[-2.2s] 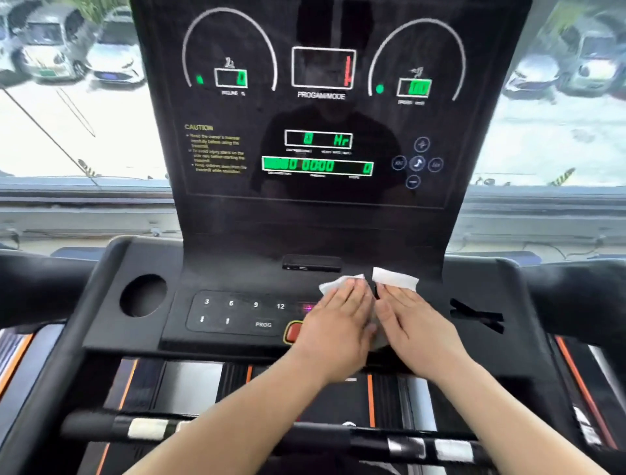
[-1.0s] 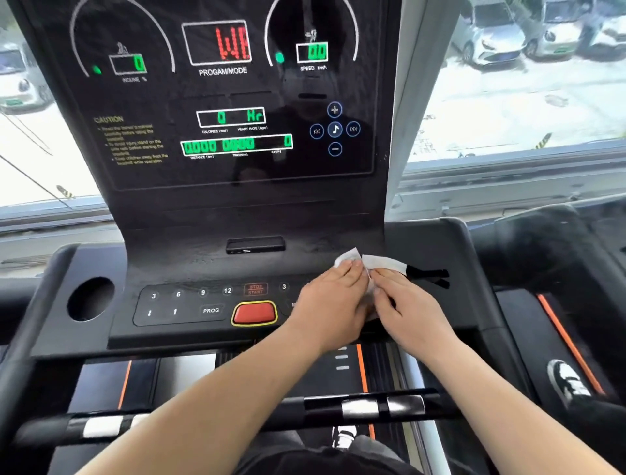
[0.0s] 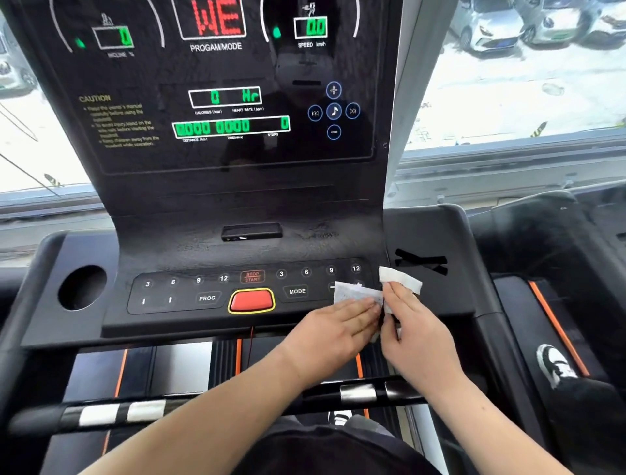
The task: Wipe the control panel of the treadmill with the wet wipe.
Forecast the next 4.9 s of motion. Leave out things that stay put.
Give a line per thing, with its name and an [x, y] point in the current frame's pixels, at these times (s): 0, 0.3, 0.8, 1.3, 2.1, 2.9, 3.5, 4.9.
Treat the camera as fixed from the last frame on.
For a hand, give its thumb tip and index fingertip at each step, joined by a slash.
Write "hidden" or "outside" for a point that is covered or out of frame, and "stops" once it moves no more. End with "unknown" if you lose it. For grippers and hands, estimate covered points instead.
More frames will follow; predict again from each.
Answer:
white wet wipe: [356, 295] [333, 303] [263, 314] [192, 296] [122, 282] [111, 289] [89, 282] [41, 247]
white wet wipe: [400, 282] [393, 286] [309, 292] [241, 279] [191, 263] [140, 293] [144, 269] [80, 231]
left hand: [356, 332]/[373, 320] [331, 339]/[348, 329] [262, 351]/[280, 340] [193, 330]/[211, 307] [128, 307]/[138, 281] [120, 318]/[127, 293] [70, 278]/[84, 270] [64, 270]/[68, 243]
right hand: [391, 322]/[387, 290] [377, 335]/[379, 295] [287, 351]/[295, 302] [213, 337]/[232, 289] [164, 309]/[187, 274] [131, 351]/[130, 310] [146, 313]/[141, 290] [63, 272]/[73, 234]

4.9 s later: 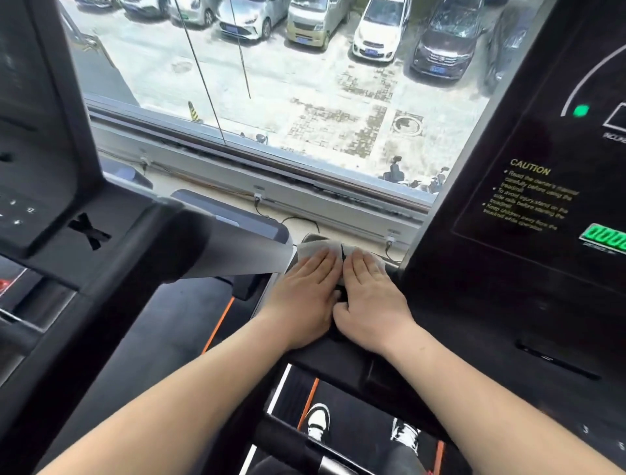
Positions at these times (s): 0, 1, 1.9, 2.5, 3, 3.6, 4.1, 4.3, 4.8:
white wet wipe: [319, 253] [307, 233] [297, 314] [301, 305] [330, 317] [326, 330] [273, 288] [286, 279] [304, 261]
white wet wipe: [365, 258] [346, 246] [360, 302] [342, 322] [377, 268] [362, 304] [308, 336] [321, 285] [372, 272]
left hand: [336, 290]/[337, 257] [334, 247]/[336, 233] [308, 365]/[309, 324] [315, 371]/[316, 314] [329, 386]/[343, 327] [330, 410]/[333, 346] [283, 322]/[284, 285] [291, 293]/[291, 266] [309, 293]/[307, 261]
right hand: [340, 295]/[349, 252] [336, 282]/[342, 245] [326, 370]/[351, 336] [325, 367]/[332, 340] [358, 307]/[373, 267] [356, 372]/[361, 330] [305, 410]/[292, 356] [307, 339]/[307, 296] [351, 324]/[369, 290]

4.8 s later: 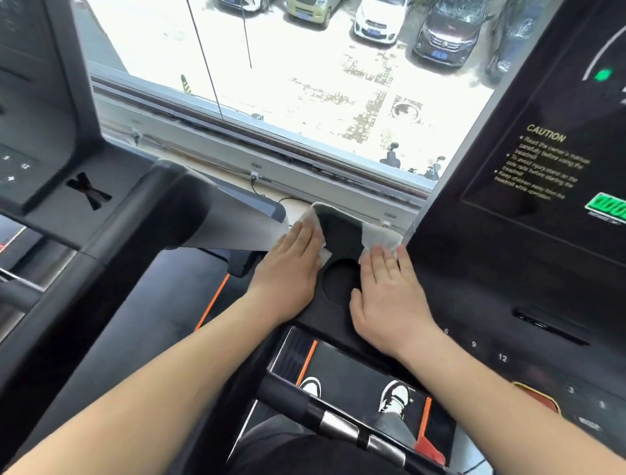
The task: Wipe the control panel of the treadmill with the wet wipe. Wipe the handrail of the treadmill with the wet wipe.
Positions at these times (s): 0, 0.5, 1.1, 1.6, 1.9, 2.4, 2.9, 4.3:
white wet wipe: [312, 227] [322, 293] [488, 382] outside outside outside outside outside
white wet wipe: [379, 240] [365, 300] [527, 403] outside outside outside outside outside
left hand: [317, 259]/[315, 228] [323, 343]/[341, 315] [501, 359]/[510, 367] outside outside outside outside outside
right hand: [358, 290]/[375, 259] [366, 357]/[350, 333] [545, 400]/[531, 375] outside outside outside outside outside

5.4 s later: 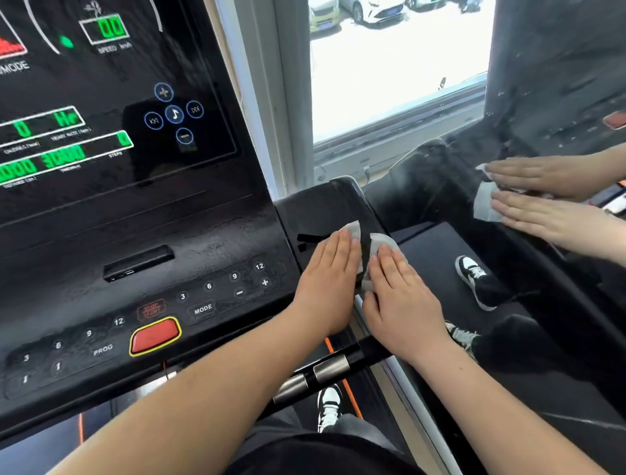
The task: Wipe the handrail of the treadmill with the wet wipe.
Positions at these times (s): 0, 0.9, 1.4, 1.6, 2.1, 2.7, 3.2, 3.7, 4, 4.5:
white wet wipe: [353, 238] [370, 268] [387, 328] [390, 326] [455, 336] [521, 435] [446, 385] [463, 469] [426, 385] [463, 448]
white wet wipe: [381, 248] [413, 286] [459, 361] [478, 403] [503, 425] outside [502, 435] [516, 453] outside outside
left hand: [349, 287]/[348, 234] [374, 311]/[388, 287] [378, 366]/[404, 336] [384, 327]/[394, 337] [473, 391]/[462, 374] outside/[519, 446] [495, 439]/[443, 381] outside/[462, 440] [464, 388]/[417, 366] [495, 453]/[458, 417]
right hand: [370, 291]/[380, 257] [412, 296]/[415, 275] [468, 366]/[463, 373] [466, 396]/[475, 417] [455, 444]/[487, 442] outside outside/[512, 412] outside/[498, 462] outside outside/[506, 460]

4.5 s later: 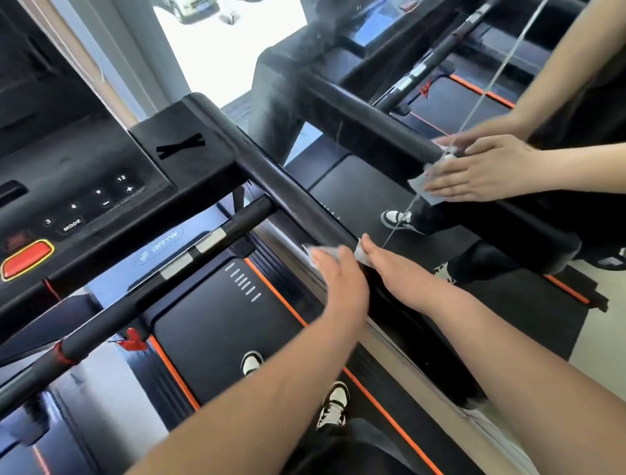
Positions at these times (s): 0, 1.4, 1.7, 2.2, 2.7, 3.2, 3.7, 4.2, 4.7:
white wet wipe: [321, 255] [346, 281] [439, 386] [415, 378] [387, 370] [359, 361] [206, 375] outside outside
white wet wipe: [362, 253] [430, 305] [475, 351] [473, 350] [469, 348] [419, 305] [239, 347] outside outside
left hand: [337, 244]/[318, 239] [374, 267]/[345, 275] [466, 364]/[450, 368] [478, 354]/[482, 363] [476, 364]/[456, 357] [353, 357]/[352, 348] [200, 372]/[214, 359] outside outside
right hand: [367, 247]/[353, 252] [441, 306]/[437, 332] [481, 356]/[458, 354] [500, 362]/[473, 364] [473, 365]/[454, 347] [417, 321]/[413, 303] [220, 332]/[223, 331] outside outside

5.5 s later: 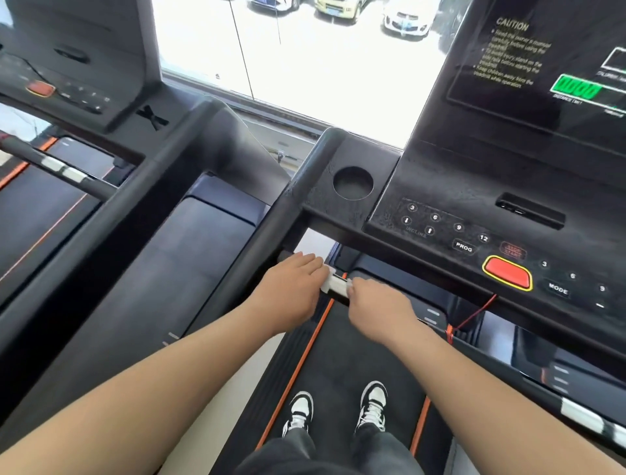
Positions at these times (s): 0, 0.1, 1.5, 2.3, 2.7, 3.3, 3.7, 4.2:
white wet wipe: [327, 274] [327, 274] [342, 276] [318, 231] [326, 263] [306, 286] [315, 294] [338, 316]
white wet wipe: [349, 285] [356, 288] hidden [327, 277] [338, 283] [356, 293] [327, 272] [361, 298]
left hand: [311, 282]/[318, 281] [304, 268]/[312, 270] [320, 313]/[341, 288] [297, 237]/[309, 237] [318, 257]/[313, 261] [286, 319]/[311, 312] [315, 294]/[324, 286] [329, 325]/[339, 310]
right hand: [355, 290]/[355, 292] [362, 292]/[363, 299] [345, 322]/[366, 283] [308, 295]/[329, 282] [309, 305]/[330, 278] [347, 305]/[358, 291] [327, 298]/[328, 269] [363, 325]/[369, 287]

